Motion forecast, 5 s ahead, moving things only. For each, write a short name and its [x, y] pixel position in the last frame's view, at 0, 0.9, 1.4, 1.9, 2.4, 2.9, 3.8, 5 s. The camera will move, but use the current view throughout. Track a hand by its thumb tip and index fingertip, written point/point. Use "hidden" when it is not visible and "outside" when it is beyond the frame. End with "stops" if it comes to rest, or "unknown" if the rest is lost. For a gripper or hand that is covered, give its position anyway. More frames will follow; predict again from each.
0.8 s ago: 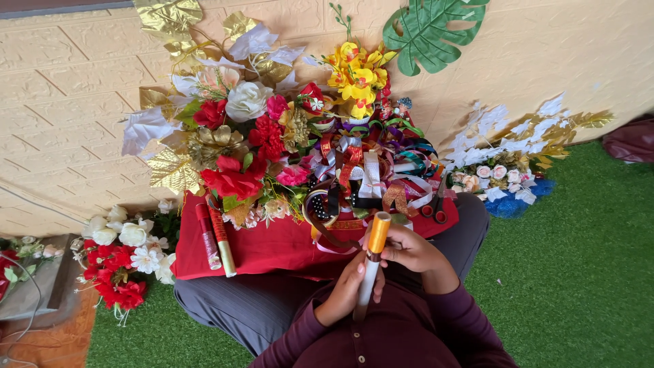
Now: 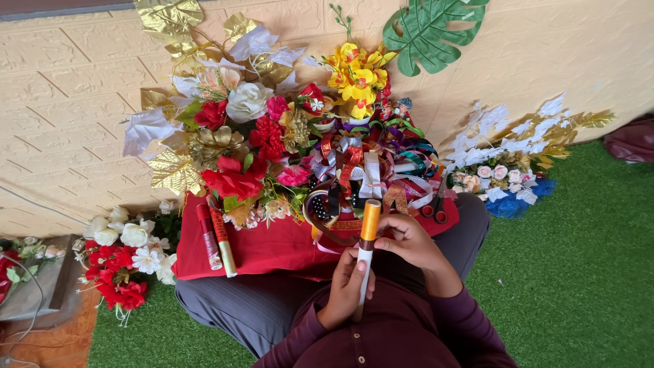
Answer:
white tube with orange cap: [364, 262] [357, 260] [359, 260] [360, 261] [365, 260] [357, 260] [358, 262] [332, 271]
brown satin ribbon: [365, 244] [359, 242] [360, 244] [362, 242] [364, 232] [360, 237] [361, 242] [378, 261]
left hand: [363, 263]/[366, 261] [359, 258]/[365, 257] [349, 256]/[377, 254] [360, 258]/[379, 259] [369, 259]/[382, 257] [363, 257]/[356, 238] [348, 257]/[367, 248] [320, 263]/[343, 274]
right hand: [373, 244]/[368, 235] [370, 239]/[369, 238] [368, 243]/[367, 244] [372, 241]/[370, 242] [372, 234]/[368, 232] [371, 241]/[369, 241] [368, 247]/[369, 248] [429, 272]/[433, 269]

